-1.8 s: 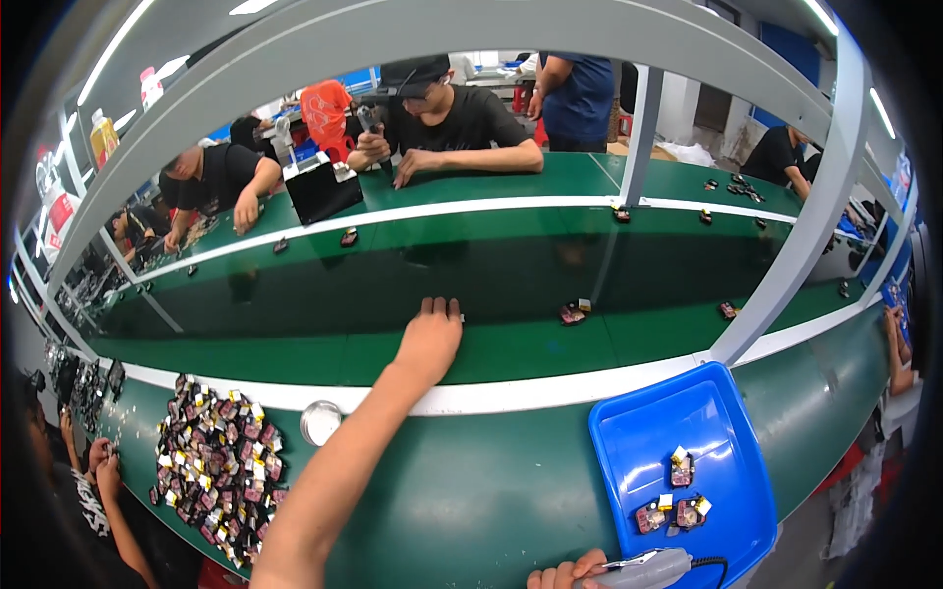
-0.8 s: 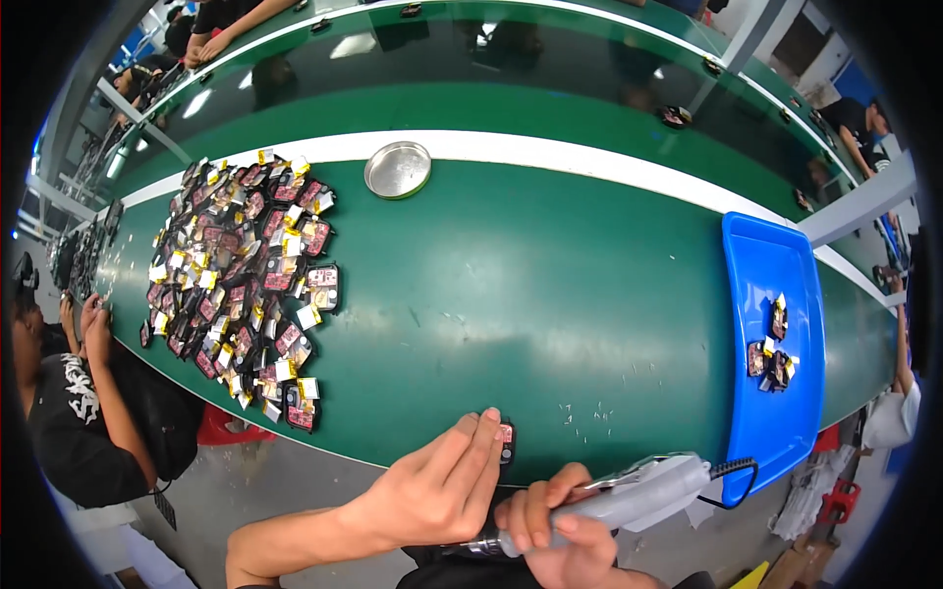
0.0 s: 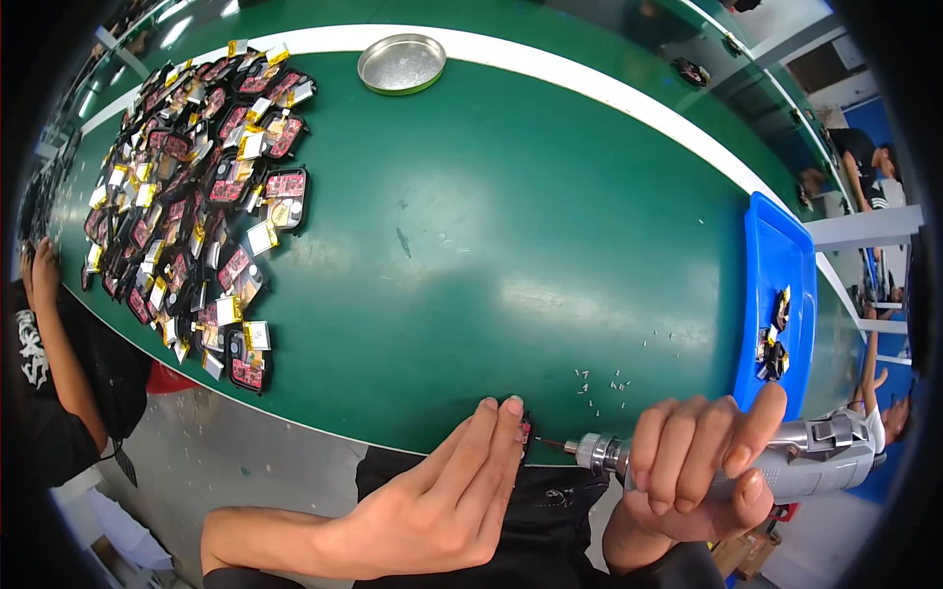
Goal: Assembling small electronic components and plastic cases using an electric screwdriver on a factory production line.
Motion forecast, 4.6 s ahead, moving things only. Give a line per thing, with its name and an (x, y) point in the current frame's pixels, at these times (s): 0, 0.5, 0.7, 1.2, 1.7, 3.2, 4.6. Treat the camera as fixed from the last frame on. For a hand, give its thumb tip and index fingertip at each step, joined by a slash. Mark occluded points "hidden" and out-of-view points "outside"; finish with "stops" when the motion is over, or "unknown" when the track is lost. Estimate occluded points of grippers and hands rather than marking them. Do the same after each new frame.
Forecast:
grey electric screwdriver: (744, 462) (760, 459) (757, 494) (743, 442) (749, 452) (759, 446) (758, 463)
black case with red circuit board: (525, 434) (528, 430) (519, 444) (526, 429) (532, 444) (295, 255) (295, 255)
left hand: (486, 466)/(495, 431) (504, 472)/(506, 438) (489, 485)/(505, 434) (495, 460)/(504, 427) (482, 454)/(504, 422) (537, 406)/(547, 405) (558, 477)/(561, 482)
right hand: (757, 473)/(746, 451) (707, 486)/(695, 459) (663, 529)/(659, 493) (699, 464)/(690, 441) (666, 503)/(662, 478) (752, 451)/(747, 437) (790, 453)/(778, 445)

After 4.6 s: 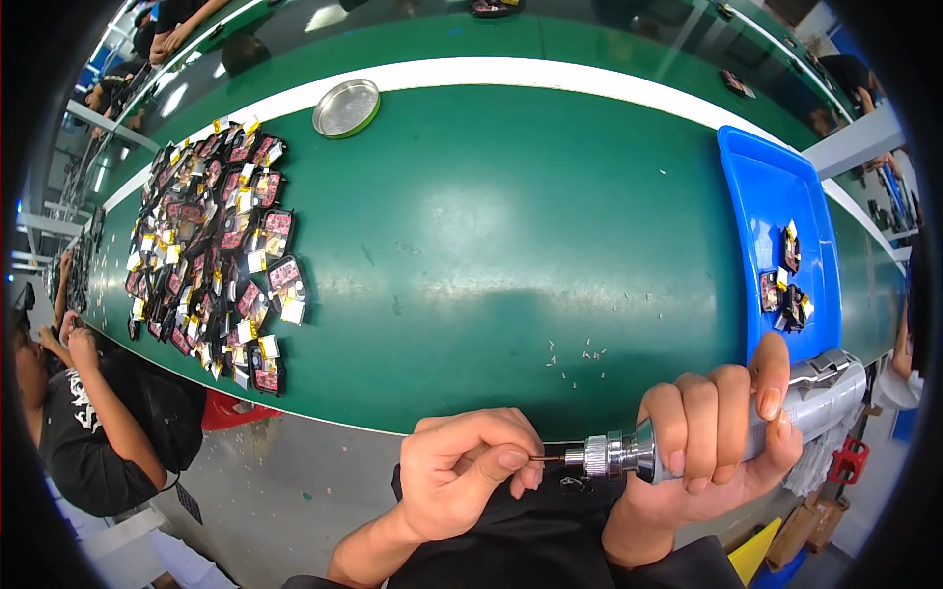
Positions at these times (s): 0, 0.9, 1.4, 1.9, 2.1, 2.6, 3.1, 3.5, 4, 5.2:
grey electric screwdriver: (744, 427) (741, 366) (744, 357) (745, 365) (702, 394) (591, 442) (647, 383) (596, 410) (654, 409) (762, 416)
black case with red circuit board: (494, 7) (494, 7) (489, 106) (479, 292) (466, 346) (473, 400) (472, 402) (463, 399) (475, 407) (321, 232)
left hand: (522, 451)/(530, 457) (446, 38)/(424, 16) (437, 17)/(444, 4) (427, 344)/(464, 287) (441, 388)/(458, 350) (463, 427)/(456, 403) (447, 431)/(461, 405) (446, 435)/(457, 405) (444, 439)/(464, 405) (514, 339)/(543, 324)
right hand: (786, 411)/(770, 402) (731, 347)/(716, 345) (700, 351)/(687, 350) (710, 364)/(695, 365) (668, 416)/(650, 410) (565, 458)/(551, 440) (662, 374)/(651, 366) (564, 426)/(594, 413) (497, 466)/(509, 442) (738, 418)/(731, 403)

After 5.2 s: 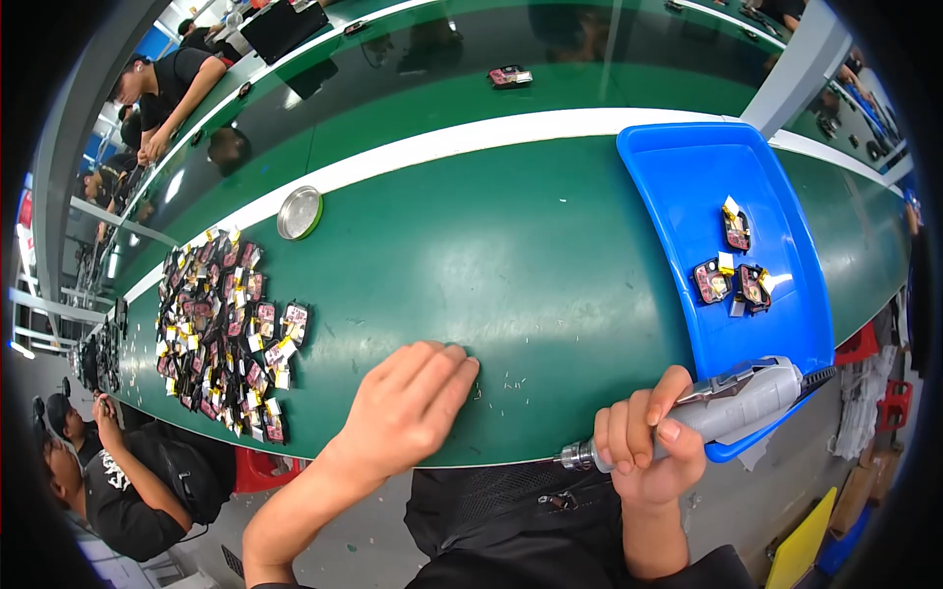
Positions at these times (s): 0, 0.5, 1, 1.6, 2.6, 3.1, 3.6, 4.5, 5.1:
grey electric screwdriver: (700, 418) (667, 453) (652, 446) (674, 406) (676, 378) (555, 441) (501, 468) (441, 407) (462, 410)
black case with red circuit board: (510, 77) (510, 77) (510, 77) (510, 77) (439, 155) (413, 416) (444, 433) (459, 441) (452, 416)
left hand: (451, 381)/(466, 366) (476, 463)/(482, 453) (471, 475)/(482, 470) (484, 457)/(498, 439) (434, 185)/(436, 146) (407, 436)/(404, 406) (424, 459)/(421, 435) (428, 462)/(429, 438) (431, 461)/(436, 419)
right hand: (668, 425)/(660, 411) (704, 447)/(696, 434) (704, 429)/(686, 416) (697, 380)/(683, 380) (645, 374)/(634, 371) (520, 457)/(513, 449) (449, 474)/(454, 471) (421, 412)/(456, 403) (404, 451)/(420, 436)

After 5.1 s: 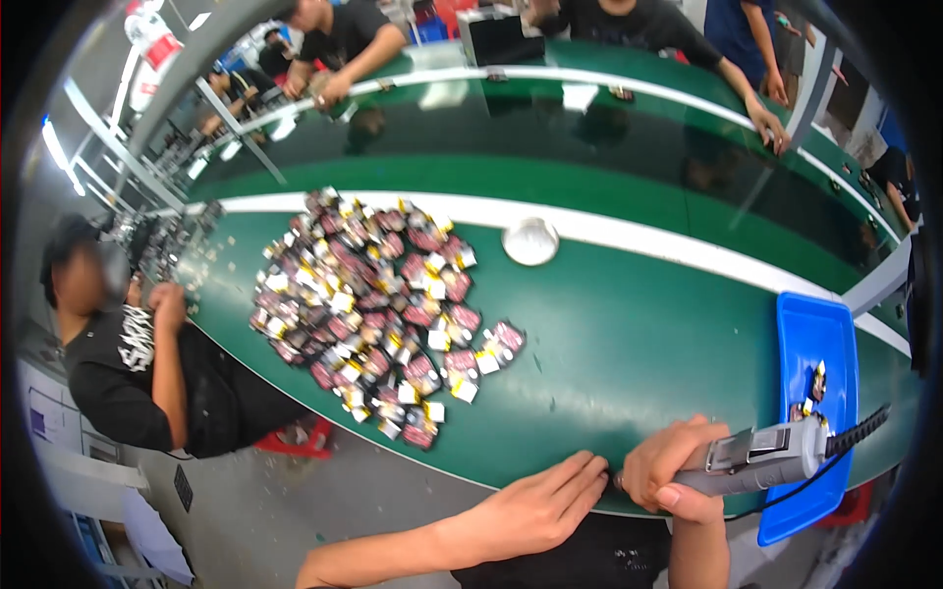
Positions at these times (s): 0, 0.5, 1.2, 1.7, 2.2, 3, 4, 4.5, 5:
grey electric screwdriver: (725, 464) hidden hidden hidden hidden hidden (758, 464) (740, 541) (771, 536)
clear plastic screw bag: hidden hidden outside outside outside outside (634, 337) (705, 464) (733, 461)
heap of tiny silver screws: hidden hidden hidden hidden hidden hidden (620, 432) (700, 517) (684, 493)
left hand: (571, 508)/(593, 474) (447, 353)/(442, 314) outside outside outside outside (594, 415)/(564, 276) (675, 502)/(676, 454) (661, 537)/(666, 459)
right hand: (668, 491)/(668, 482) (749, 470)/(746, 467) unknown

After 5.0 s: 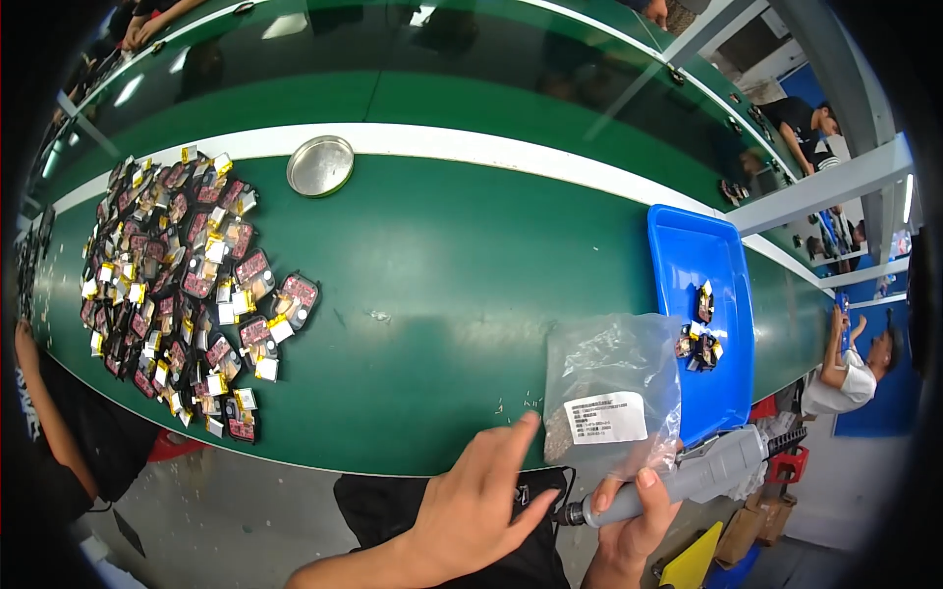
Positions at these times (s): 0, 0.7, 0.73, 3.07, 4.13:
grey electric screwdriver: (678, 479) (655, 500) (658, 495) (656, 431) (655, 433)
clear plastic screw bag: (613, 395) (551, 384) (545, 381) (518, 321) (398, 217)
heap of tiny silver screws: (560, 436) hidden hidden (523, 359) (515, 358)
left hand: (545, 489)/(526, 410) (478, 442)/(481, 402) (472, 436)/(475, 398) (427, 348)/(417, 303) (274, 244)/(320, 225)
right hand: (647, 473)/(655, 437) (622, 509)/(615, 480) (627, 500)/(619, 471) (627, 440)/(620, 421) (629, 442)/(620, 423)

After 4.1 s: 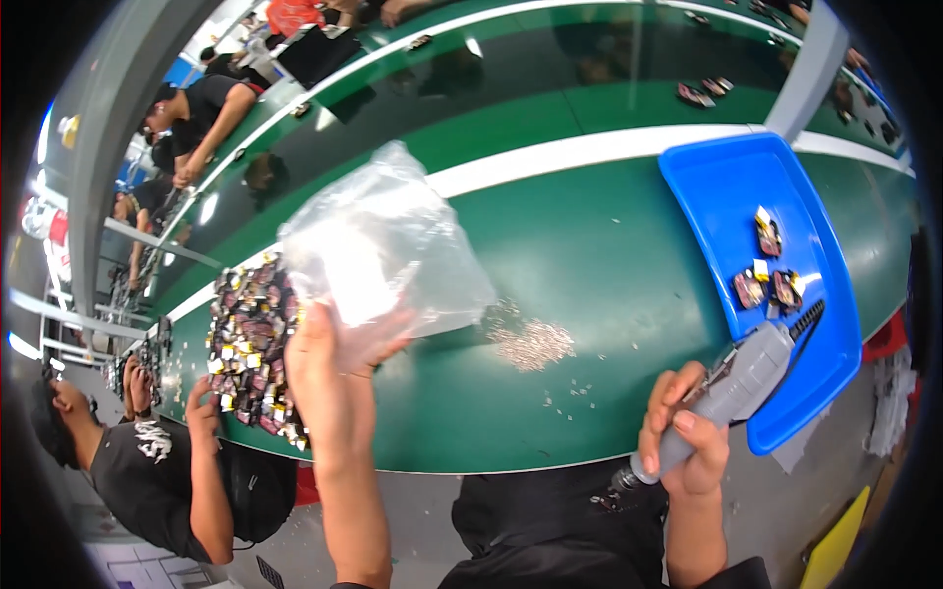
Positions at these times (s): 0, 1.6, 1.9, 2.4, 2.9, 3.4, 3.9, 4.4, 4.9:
grey electric screwdriver: (715, 401) (734, 381) (699, 380) (716, 390) stops
heap of tiny silver screws: (530, 343) (530, 343) (530, 343) (544, 330) (536, 327) (553, 350) (524, 321) (518, 297) (504, 298)
left hand: (306, 301)/(347, 279) (336, 318)/(341, 333) (503, 393)/(488, 337) (562, 376)/(537, 282) (598, 467)/(597, 364) (560, 346)/(536, 251) (568, 445)/(553, 343) (564, 336)/(548, 236) (542, 431)/(475, 329)
right hand: (682, 416)/(674, 395) (688, 391)/(681, 380) (691, 371)/(681, 356) (708, 405)/(694, 390) (710, 411)/(695, 397) stops

